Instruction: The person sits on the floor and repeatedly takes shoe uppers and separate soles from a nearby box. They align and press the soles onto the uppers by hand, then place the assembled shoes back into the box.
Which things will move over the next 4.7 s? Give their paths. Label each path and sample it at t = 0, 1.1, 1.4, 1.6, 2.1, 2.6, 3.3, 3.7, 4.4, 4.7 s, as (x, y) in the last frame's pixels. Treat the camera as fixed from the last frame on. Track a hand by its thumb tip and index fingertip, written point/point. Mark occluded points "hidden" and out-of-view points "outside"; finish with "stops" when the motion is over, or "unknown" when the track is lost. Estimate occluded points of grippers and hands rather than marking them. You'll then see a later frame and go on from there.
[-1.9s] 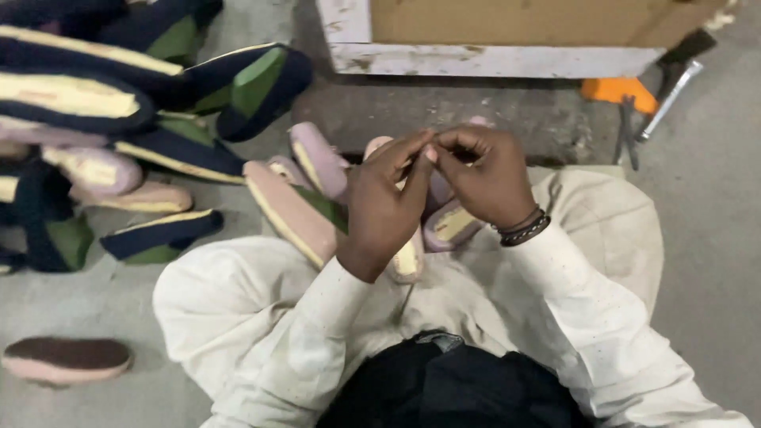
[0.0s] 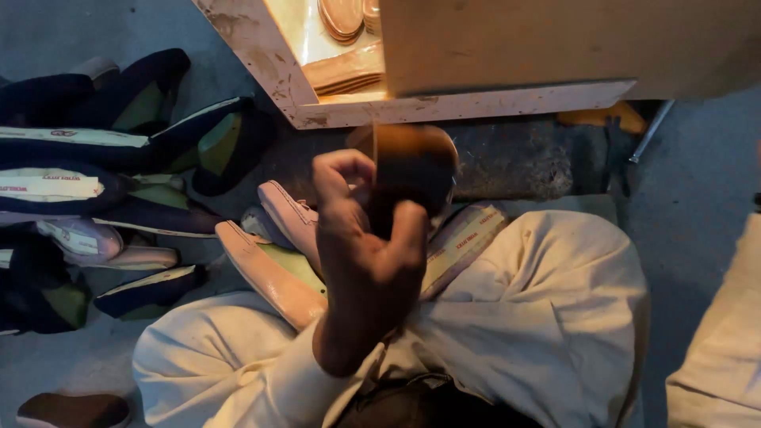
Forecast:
peach-pink loafer upper: hidden (405, 351) (558, 384) (531, 385) outside (537, 405) (515, 352) (599, 362) (579, 358) (573, 355)
brown rubber sole: (410, 178) (669, 367) outside (597, 418) (568, 422) outside (570, 393) (680, 423) (613, 390) (599, 386)
brown board box door: (559, 45) (487, 211) stops
left hand: (399, 206)/(373, 185) (376, 331)/(403, 275) (579, 340)/(554, 332) (547, 338)/(555, 286) (517, 412)/(571, 323) (563, 388)/(573, 338) (502, 358)/(491, 319) outside/(548, 371) outside/(528, 364) outside/(527, 361)
right hand: (681, 70)/(745, 4) (725, 339)/(702, 311) (678, 398)/(696, 334) (618, 400)/(646, 341) (581, 390)/(607, 338) (580, 398)/(603, 343) outside/(636, 351) (754, 400)/outside (656, 358)/(719, 332) (644, 347)/(699, 326)

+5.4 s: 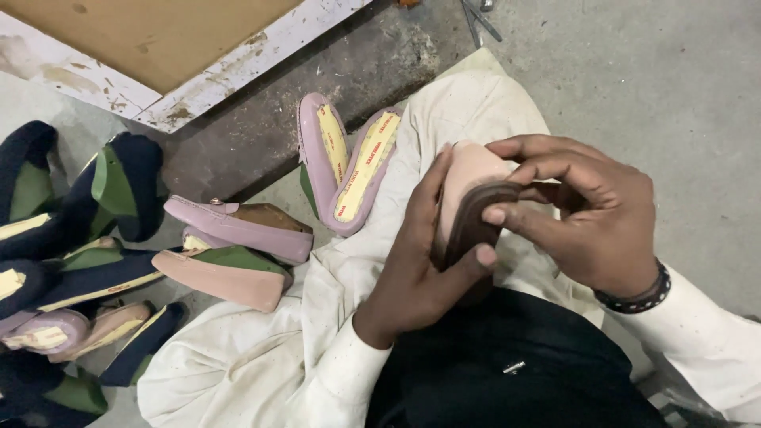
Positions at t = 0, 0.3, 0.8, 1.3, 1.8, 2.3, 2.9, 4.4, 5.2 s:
peach-pink loafer upper: (466, 196) (471, 197) (474, 231) (476, 252) (484, 224) (483, 226) (485, 225) (469, 264) (483, 266)
brown rubber sole: (476, 238) (477, 241) (462, 244) (455, 254) (470, 227) (468, 226) (475, 229) (468, 283) (487, 274)
left hand: (491, 253)/(445, 153) (492, 227)/(456, 141) (435, 159)/(455, 104) (452, 248)/(454, 208) (487, 227)/(455, 191) (526, 259)/(466, 206) (519, 278)/(457, 203) (462, 237)/(459, 217) (437, 173)/(451, 187)
right hand: (486, 211)/(508, 183) (498, 209)/(509, 209) (477, 186)/(481, 109) (497, 192)/(473, 162) (478, 322)/(507, 200) (512, 289)/(511, 239) (459, 159)/(487, 138) (472, 252)/(485, 217) (466, 152)/(510, 197)

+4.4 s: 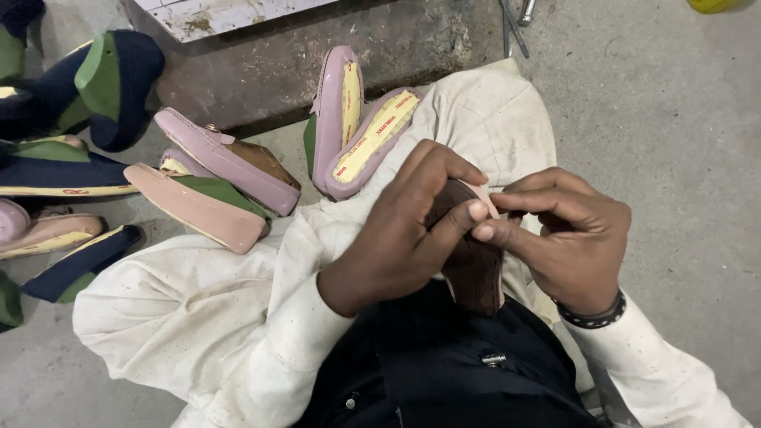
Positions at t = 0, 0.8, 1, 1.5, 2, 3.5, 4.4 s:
peach-pink loafer upper: (478, 232) (487, 231) (488, 176) (490, 194) (496, 214) (33, 342) (50, 392)
brown rubber sole: (471, 250) (488, 242) (485, 179) (490, 202) (497, 232) (29, 353) (48, 381)
left hand: (480, 203)/(480, 185) (469, 139)/(469, 163) (424, 44)/(431, 132) (501, 176)/(491, 105) (511, 196)/(511, 191) outside (80, 318)/(82, 321)
right hand: (475, 228)/(497, 196) (502, 125)/(525, 182) (460, 301)/(484, 185) (547, 192)/(536, 140) (528, 196)/(517, 157) (56, 427)/outside (87, 322)/(77, 332)

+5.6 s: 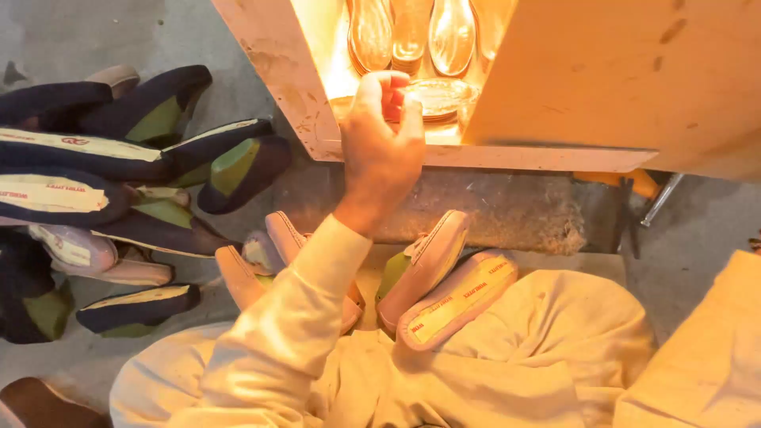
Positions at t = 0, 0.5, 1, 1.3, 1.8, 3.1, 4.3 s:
peach-pink loafer upper: (240, 277) (240, 277) (240, 277) (240, 277) (268, 320) outside outside
brown rubber sole: hidden (374, 33) (399, 269) (436, 310) (436, 410) outside outside
brown board box door: hidden hidden (561, 81) (437, 242) stops
left hand: (412, 98)/(407, 84) (397, 21)/(387, 12) (399, 307)/(403, 252) outside/(419, 354) (250, 290)/(218, 292) outside/(576, 376) outside/(565, 384)

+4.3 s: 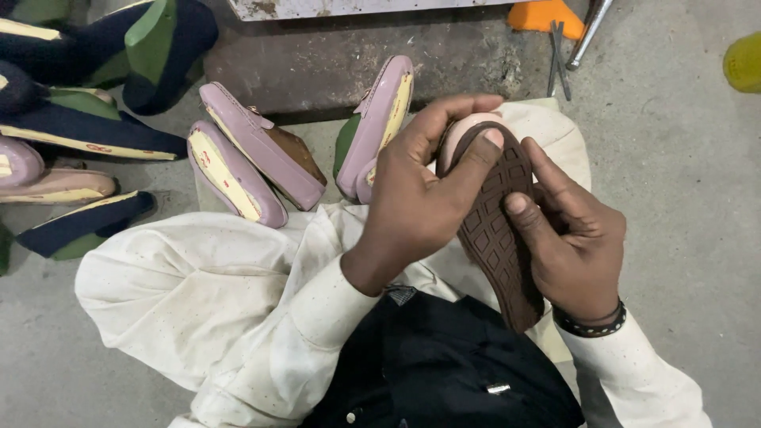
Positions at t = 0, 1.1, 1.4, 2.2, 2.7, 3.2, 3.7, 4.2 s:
peach-pink loafer upper: (473, 172) (544, 218) (537, 218) (520, 221) (543, 219) (539, 227) (500, 257) (538, 235)
brown rubber sole: (499, 224) (589, 245) (561, 236) (541, 233) (546, 257) (539, 263) (490, 259) (531, 232)
left hand: (494, 137)/(494, 93) (505, 304)/(505, 222) (500, 301)/(500, 223) (490, 303)/(495, 222) (587, 253)/(570, 155) (577, 210)/(572, 160) (500, 249)/(496, 216) (557, 260)/(527, 217)
right hand: (511, 199)/(532, 150) (645, 225)/(693, 196) (611, 198)/(649, 177) (592, 187)/(611, 158) (559, 236)/(600, 218) (569, 229)/(601, 190) (562, 218)/(536, 184) (505, 324)/(580, 252)

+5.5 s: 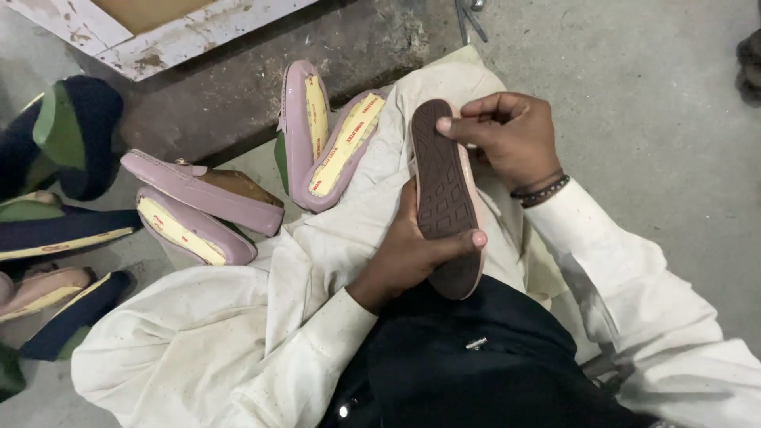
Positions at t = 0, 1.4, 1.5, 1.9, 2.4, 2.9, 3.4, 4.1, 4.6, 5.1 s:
peach-pink loafer upper: (455, 196) (412, 239) (411, 241) (416, 249) (450, 252) (428, 195) (455, 220) (448, 230) (165, 368) outside
brown rubber sole: (445, 199) (414, 257) (412, 260) (424, 272) (454, 272) (430, 195) (458, 229) (450, 243) (185, 376) outside
left hand: (483, 241)/(435, 177) (402, 244)/(396, 197) (399, 245)/(401, 204) (379, 218)/(373, 186) (393, 190)/(425, 225) (373, 103)/(381, 135) (458, 215)/(462, 155) (448, 182)/(439, 202) (141, 415)/(135, 359) outside
right hand: (438, 126)/(464, 116) (423, 238)/(435, 229) (420, 242)/(433, 231) (421, 221)/(420, 195) (427, 140)/(447, 196) (447, 310)/(450, 199) (471, 207)/(476, 132) (461, 157)/(438, 160) (185, 330)/(163, 297) outside

